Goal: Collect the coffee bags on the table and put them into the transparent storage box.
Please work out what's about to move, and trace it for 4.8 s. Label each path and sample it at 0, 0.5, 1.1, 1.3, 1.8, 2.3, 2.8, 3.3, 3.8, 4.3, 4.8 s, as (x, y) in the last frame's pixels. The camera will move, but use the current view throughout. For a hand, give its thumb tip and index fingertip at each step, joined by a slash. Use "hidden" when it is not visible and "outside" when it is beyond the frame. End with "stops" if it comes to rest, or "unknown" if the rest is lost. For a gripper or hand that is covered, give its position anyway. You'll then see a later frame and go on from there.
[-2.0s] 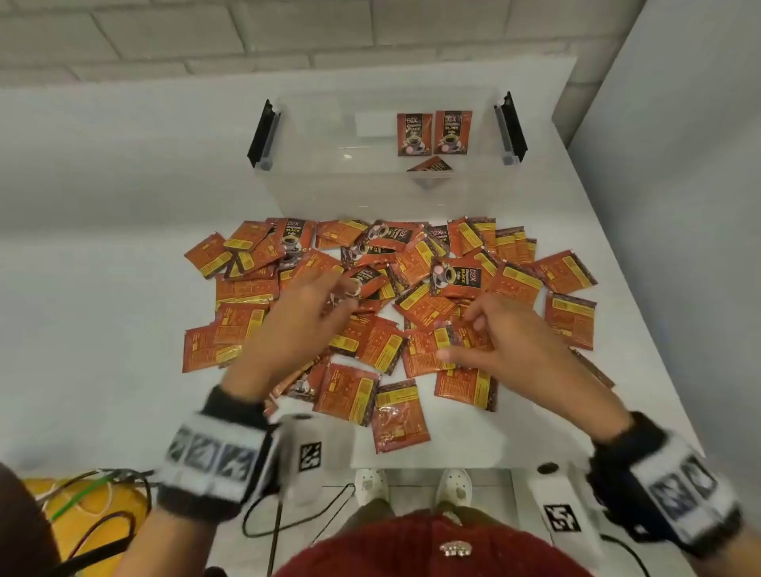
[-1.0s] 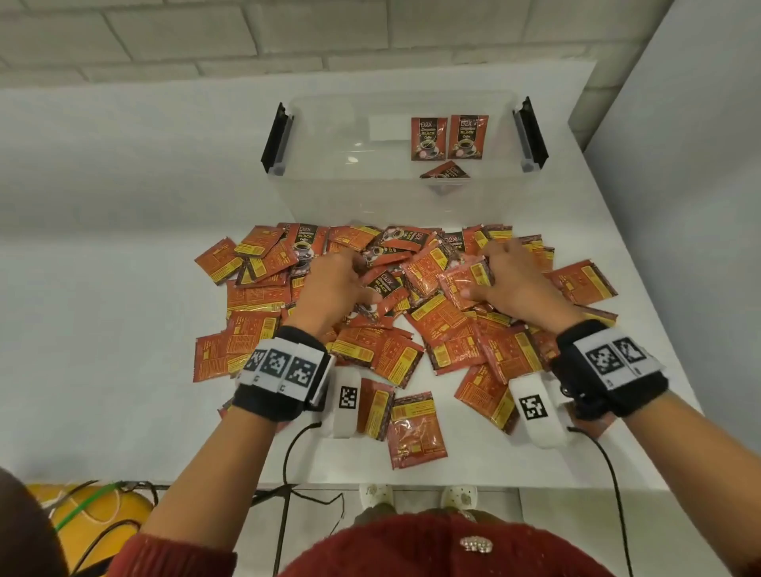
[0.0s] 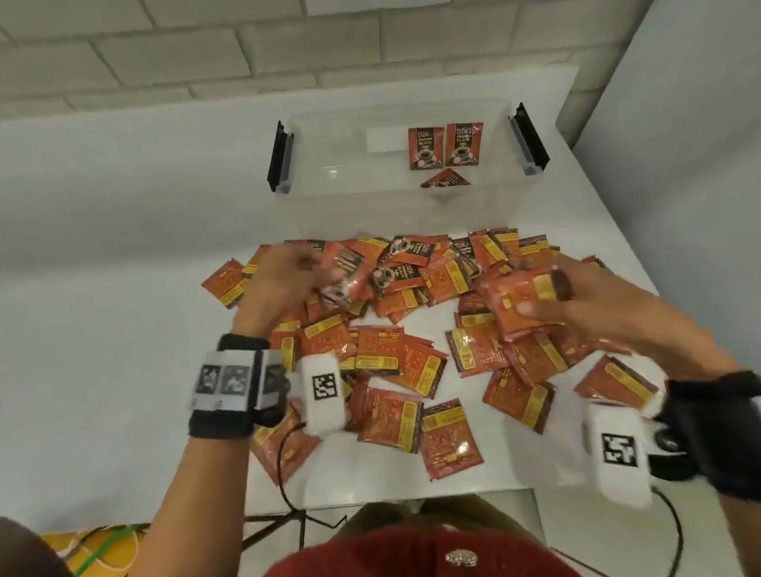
transparent storage box: (408, 164) (408, 164) (408, 164) (408, 164) (408, 164) (408, 164) (408, 164) (408, 164) (421, 174) (423, 182) (428, 181)
bunch of orange coffee bags: (345, 274) (241, 278) (256, 256) (299, 274) (276, 246) (261, 228) (376, 115) (391, 165) (397, 194) stops
bunch of orange coffee bags: (526, 300) (624, 407) (610, 323) (609, 313) (588, 276) (590, 159) (452, 132) (437, 171) (460, 192) stops
left hand: (344, 269)/(338, 270) (241, 276)/(230, 279) (251, 255)/(255, 258) (295, 275)/(292, 272) (275, 243)/(267, 237) (255, 218)/(254, 212) (374, 106)/(370, 101) (403, 180)/(384, 134) (397, 218)/(406, 202) (379, 231)/(385, 203) (361, 234)/(363, 219)
right hand: (507, 307)/(507, 276) (616, 421)/(645, 383) (593, 340)/(609, 312) (588, 335)/(610, 312) (580, 292)/(595, 251) (586, 173)/(576, 149) (450, 141)/(444, 130) (434, 187)/(440, 153) (449, 219)/(450, 214) (469, 225)/(463, 219) (480, 231)/(483, 226)

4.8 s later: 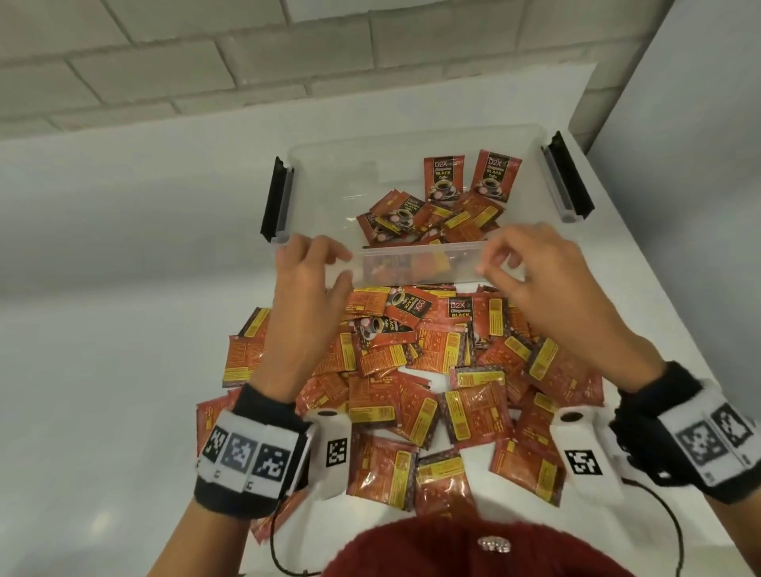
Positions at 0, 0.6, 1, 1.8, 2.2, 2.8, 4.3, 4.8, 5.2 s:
bunch of orange coffee bags: hidden (334, 313) (348, 317) (300, 298) (299, 297) (265, 319) (379, 211) stops
bunch of orange coffee bags: hidden (535, 303) (552, 301) (588, 295) (601, 373) (580, 393) (462, 206) stops
bunch of orange coffee bags: hidden hidden hidden hidden hidden hidden hidden (332, 362) (315, 373)
left hand: (348, 269)/(350, 253) (350, 317)/(348, 308) (366, 333)/(344, 284) (316, 300)/(304, 309) (311, 302)/(296, 298) (291, 336)/(245, 312) (387, 212)/(362, 170) (266, 398)/(264, 362) (265, 408)/(226, 372)
right hand: (479, 266)/(483, 260) (506, 327)/(529, 298) (536, 303)/(547, 296) (586, 283)/(586, 277) (604, 355)/(593, 330) (570, 385)/(573, 372) (460, 207)/(457, 198) (322, 392)/(313, 355) (319, 408)/(314, 370)

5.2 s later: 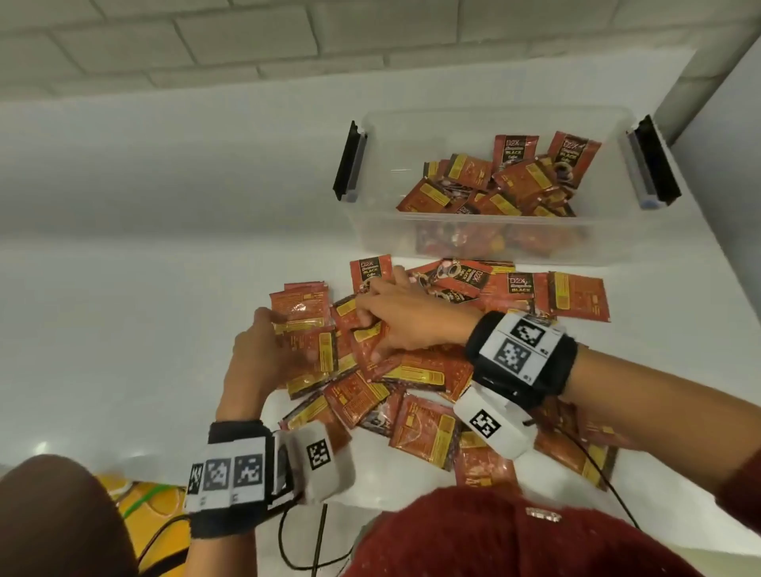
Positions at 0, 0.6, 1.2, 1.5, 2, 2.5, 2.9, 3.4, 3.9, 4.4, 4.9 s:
bunch of orange coffee bags: (302, 321) (304, 312) (319, 283) (364, 285) (385, 282) (400, 257) (488, 121) (483, 158) (476, 166) stops
bunch of orange coffee bags: (366, 333) (365, 310) (544, 285) (523, 324) (519, 310) (565, 280) (575, 140) (534, 179) (519, 190) stops
bunch of orange coffee bags: hidden hidden hidden hidden hidden hidden hidden hidden (304, 341) (289, 361) (313, 421)
bunch of orange coffee bags: (579, 295) (579, 295) (579, 295) (579, 295) (579, 295) (579, 295) (579, 295) (579, 295) (579, 295) (625, 292) (625, 410)
left hand: (318, 357)/(285, 321) (310, 307)/(301, 305) (320, 273)/(307, 269) (366, 273)/(355, 269) (388, 276)/(379, 276) (410, 250)/(401, 238) (489, 117)/(481, 104) (490, 183)/(473, 142) (370, 246)/(374, 224) (298, 374)/(262, 326) (309, 438)/(307, 418)
right hand: (370, 362)/(368, 327) (368, 324)/(374, 281) (519, 280)/(520, 264) (508, 334)/(528, 313) (506, 315)/(529, 285) (568, 280)/(573, 251) (570, 133)/(581, 116) (532, 169)/(564, 144) (630, 267)/(646, 253) (603, 308)/(637, 284) (607, 429)/(608, 399)

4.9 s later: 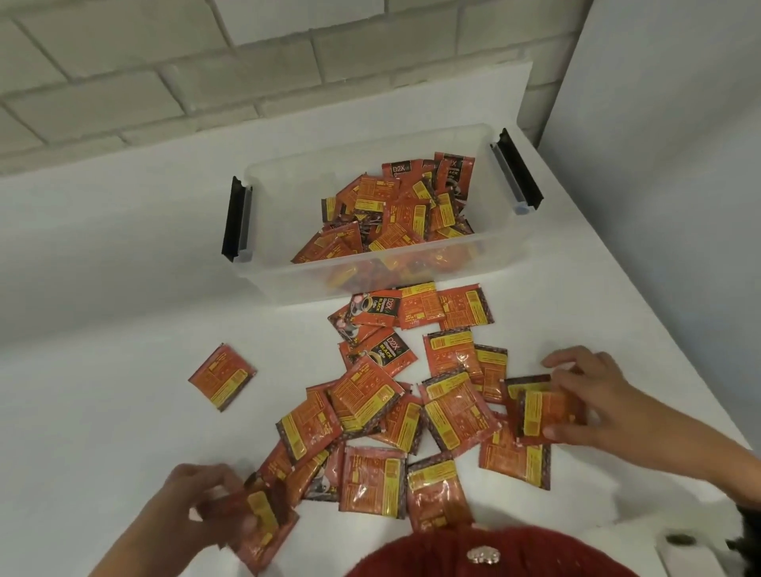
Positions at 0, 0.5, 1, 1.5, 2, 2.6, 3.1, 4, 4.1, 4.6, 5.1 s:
bunch of orange coffee bags: (247, 516) (233, 519) (281, 479) (239, 428) (225, 377) (281, 335) (331, 331) (329, 186) (333, 159) (342, 204) (332, 202)
bunch of orange coffee bags: (545, 409) (583, 413) (540, 436) (502, 370) (498, 363) (474, 309) (433, 328) (470, 182) (458, 160) (430, 191) (415, 200)
left hand: (250, 533)/(246, 509) (246, 540)/(229, 491) (294, 474)/(279, 459) (265, 429)/(255, 403) (240, 379)/(230, 379) (301, 338)/(286, 326) (345, 318)/(330, 306) (340, 173)/(334, 166) (343, 150)/(335, 144) (352, 198)/(320, 169) (356, 228)/(354, 214)
right hand: (532, 435)/(532, 398) (594, 441)/(570, 415) (533, 451)/(524, 400) (487, 387)/(502, 364) (493, 387)/(488, 358) (464, 326)/(477, 281) (417, 343)/(438, 285) (465, 185)/(448, 172) (445, 163)/(440, 149) (435, 183)/(442, 137) (419, 259)/(418, 254)

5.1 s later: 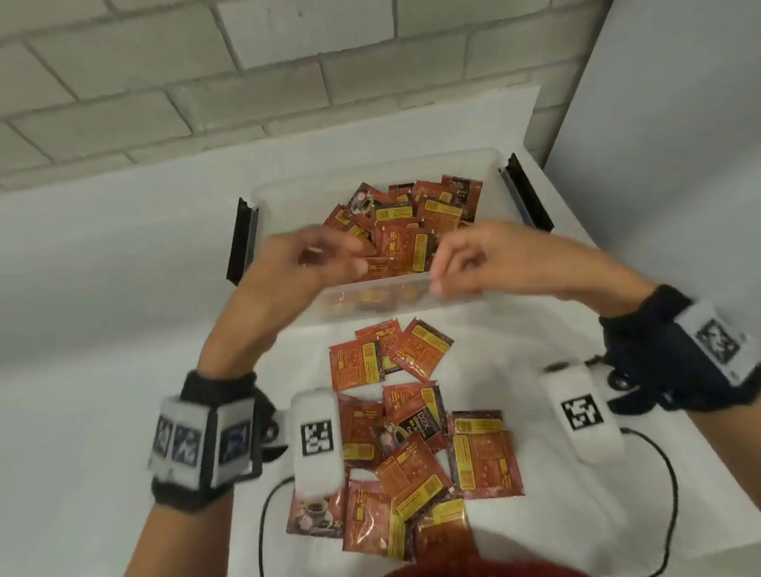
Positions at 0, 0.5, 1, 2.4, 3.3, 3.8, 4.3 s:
bunch of orange coffee bags: (357, 363) (359, 363) (395, 437) (375, 375) (382, 298) (354, 193) (351, 226)
bunch of orange coffee bags: (421, 347) (428, 353) (483, 456) (431, 400) (453, 320) (451, 187) (425, 206)
left hand: (365, 260)/(362, 245) (359, 375)/(356, 327) (409, 459)/(405, 436) (389, 402)/(382, 372) (399, 316)/(398, 273) (374, 188)/(350, 169) (360, 222)/(340, 170)
right hand: (428, 292)/(427, 286) (421, 370)/(412, 326) (470, 482)/(474, 434) (428, 425)/(394, 339) (444, 341)/(435, 305) (433, 188)/(453, 156) (449, 208)/(451, 160)

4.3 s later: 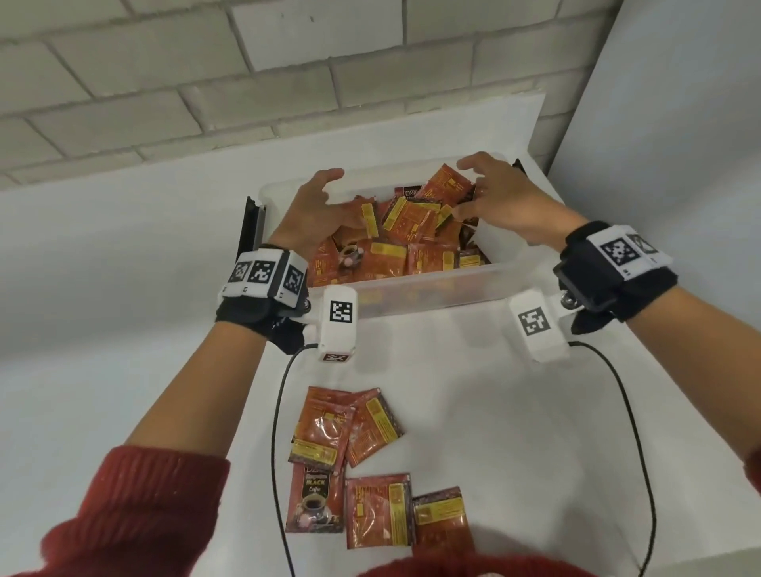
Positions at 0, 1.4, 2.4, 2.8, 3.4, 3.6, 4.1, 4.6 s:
bunch of orange coffee bags: (357, 226) (343, 244) stops
bunch of orange coffee bags: (321, 433) (312, 495) (345, 507) (347, 502) (348, 517) (341, 511) (352, 379) hidden
bunch of orange coffee bags: (373, 426) (375, 428) (409, 523) (422, 491) (342, 405) (345, 411) (423, 322) (450, 184)
left hand: (366, 222)/(347, 171) (308, 487)/(310, 463) (347, 501)/(328, 422) (347, 491)/(330, 435) (347, 517)/(347, 482) (339, 507)/(333, 484) (356, 377)/(343, 345) (305, 194)/(275, 182)
right hand: (453, 210)/(457, 164) (372, 432)/(377, 406) (408, 540)/(399, 490) (423, 507)/(408, 462) (340, 427)/(340, 385) (344, 435)/(340, 384) (427, 326)/(396, 309) (451, 178)/(450, 165)

